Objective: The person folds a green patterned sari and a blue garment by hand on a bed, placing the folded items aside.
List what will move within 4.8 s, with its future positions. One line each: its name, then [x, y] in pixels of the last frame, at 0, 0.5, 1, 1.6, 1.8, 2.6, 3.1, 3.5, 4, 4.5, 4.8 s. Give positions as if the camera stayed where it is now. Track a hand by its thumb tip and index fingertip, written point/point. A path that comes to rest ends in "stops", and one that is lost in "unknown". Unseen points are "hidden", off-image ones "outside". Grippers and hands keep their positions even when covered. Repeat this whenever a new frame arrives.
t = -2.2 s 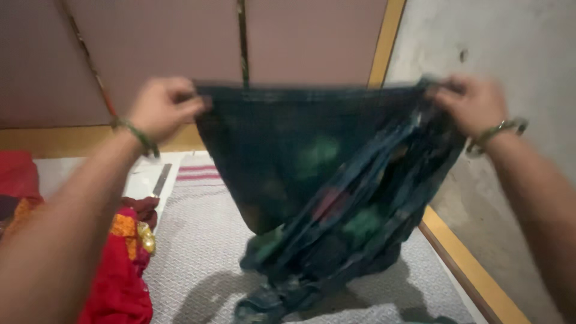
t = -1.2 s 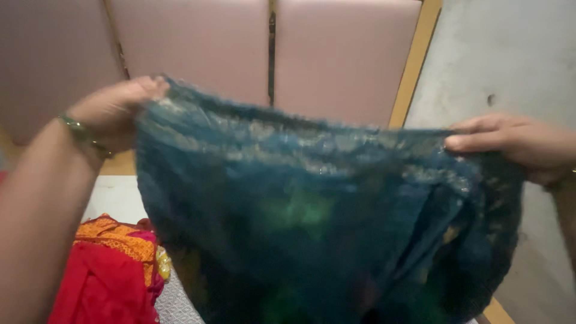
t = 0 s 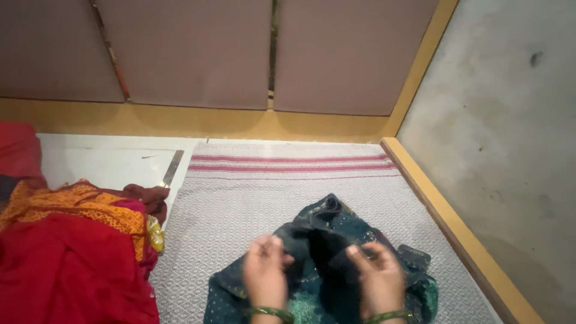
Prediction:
dark teal patterned sari: [324, 265] [327, 276] [322, 266] [317, 263] [314, 266] [319, 261] [293, 171] [371, 82] [365, 69] [317, 176] [314, 71]
left hand: [275, 240]/[277, 237] [302, 261]/[303, 260] [321, 269]/[320, 267] [319, 279]/[307, 273] [321, 283]/[312, 276] [234, 243]/[224, 241] [144, 42]/[133, 25] outside outside [190, 39]/[187, 39] outside
right hand: [351, 254]/[361, 251] [349, 272]/[357, 265] [330, 280]/[333, 270] [340, 259]/[335, 249] [343, 230]/[342, 219] [373, 204]/[376, 200] [452, 68]/[444, 69] outside outside [453, 50]/[423, 58] outside

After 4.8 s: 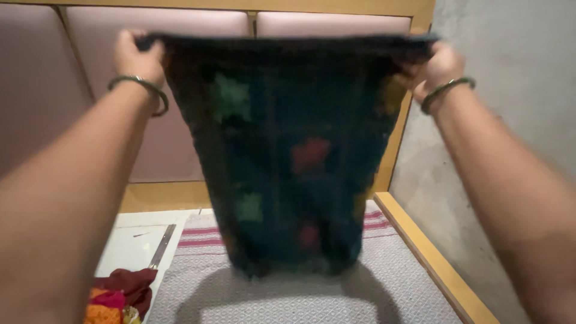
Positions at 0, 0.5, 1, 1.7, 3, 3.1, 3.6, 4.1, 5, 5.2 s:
dark teal patterned sari: [290, 153] [286, 186] [305, 290] [307, 299] [301, 318] stops
left hand: [162, 44]/[149, 34] [193, 203]/[191, 200] outside [205, 304]/[202, 305] [287, 277]/[281, 253] [275, 268]/[267, 245] [309, 294]/[303, 273] [267, 303]/[253, 279] outside outside/[235, 319]
right hand: [432, 42]/[409, 36] [415, 191]/[401, 198] outside [459, 321]/[444, 320] [304, 291]/[301, 272] [326, 273]/[327, 255] [305, 292]/[307, 269] [356, 300]/[361, 276] outside/[358, 302] outside/[358, 301]

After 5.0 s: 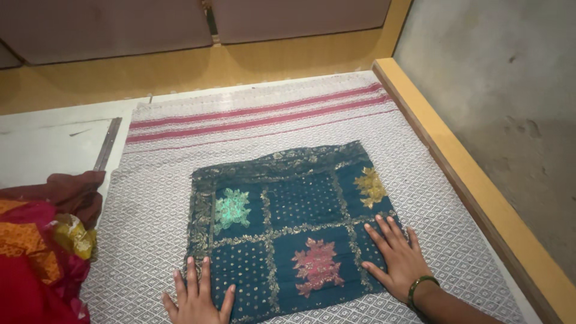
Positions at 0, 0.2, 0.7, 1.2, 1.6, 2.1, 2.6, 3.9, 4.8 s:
dark teal patterned sari: [292, 232] [292, 232] [295, 225] [299, 221] [294, 212] [303, 272] [298, 263] [291, 268] [287, 269]
left hand: [230, 287]/[204, 260] [232, 286]/[204, 256] outside/[235, 293] [214, 302]/[216, 290] [191, 293]/[204, 281] outside [179, 253]/[178, 242] [280, 299]/[266, 256] [297, 293]/[281, 246]
right hand: [365, 263]/[366, 223] [364, 263]/[367, 222] [377, 318]/[369, 255] [384, 311]/[379, 264] [425, 260]/[413, 259] outside/[454, 322] [399, 233]/[401, 232] [391, 217]/[396, 204] [382, 224]/[396, 203]

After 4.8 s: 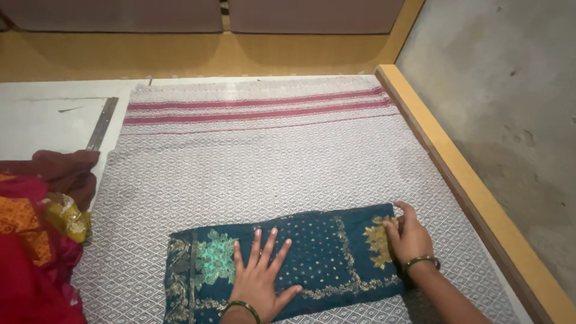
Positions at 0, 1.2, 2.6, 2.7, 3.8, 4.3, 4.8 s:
dark teal patterned sari: [288, 263] [300, 272] [300, 272] [300, 272] [300, 272] [293, 276] [301, 282]
left hand: [301, 286]/[287, 239] [335, 278]/[306, 236] [233, 294]/[221, 246] [245, 285]/[227, 233] outside/[246, 300] [204, 303]/[212, 284] [148, 264]/[154, 249]
right hand: [385, 221]/[400, 201] [351, 243]/[358, 210] [215, 302]/[215, 251] [230, 296]/[225, 248] [370, 307]/[363, 243] [398, 301]/[367, 257] [443, 251]/[438, 234]

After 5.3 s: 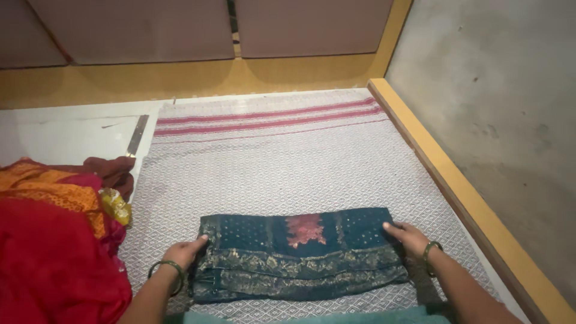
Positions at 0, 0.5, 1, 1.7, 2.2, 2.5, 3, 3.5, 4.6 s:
left hand: [206, 235]/[197, 246] [211, 265]/[208, 269] [233, 287]/[234, 266] [228, 265]/[233, 259] [218, 294]/[232, 282] [241, 277]/[237, 273] [370, 247]/[354, 219] [236, 250]/[212, 227] [218, 238]/[213, 234]
right hand: [385, 222]/[393, 219] [391, 245]/[395, 223] [373, 268]/[371, 248] [370, 262]/[364, 257] [382, 277]/[376, 269] [367, 259]/[380, 259] [351, 248]/[357, 219] [348, 242]/[354, 213] [297, 235]/[303, 222]

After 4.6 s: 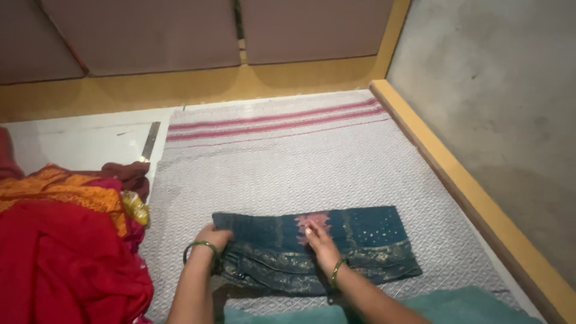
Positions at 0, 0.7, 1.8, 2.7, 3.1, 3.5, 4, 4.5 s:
dark teal patterned sari: [313, 252] [348, 243] [357, 249] [357, 249] [357, 249] [351, 247] [352, 240] [485, 241]
left hand: [231, 234]/[226, 231] [372, 229]/[366, 214] [372, 270]/[354, 221] [323, 219]/[314, 215] [319, 223]/[310, 217] [323, 247]/[301, 247] [317, 233]/[321, 240] [415, 212]/[416, 218]
right hand: [306, 231]/[312, 219] [374, 229]/[370, 231] [355, 243]/[363, 214] [353, 243]/[362, 217] [354, 245]/[363, 218] [371, 240]/[396, 223] [377, 215]/[368, 231] [548, 234]/[509, 241]

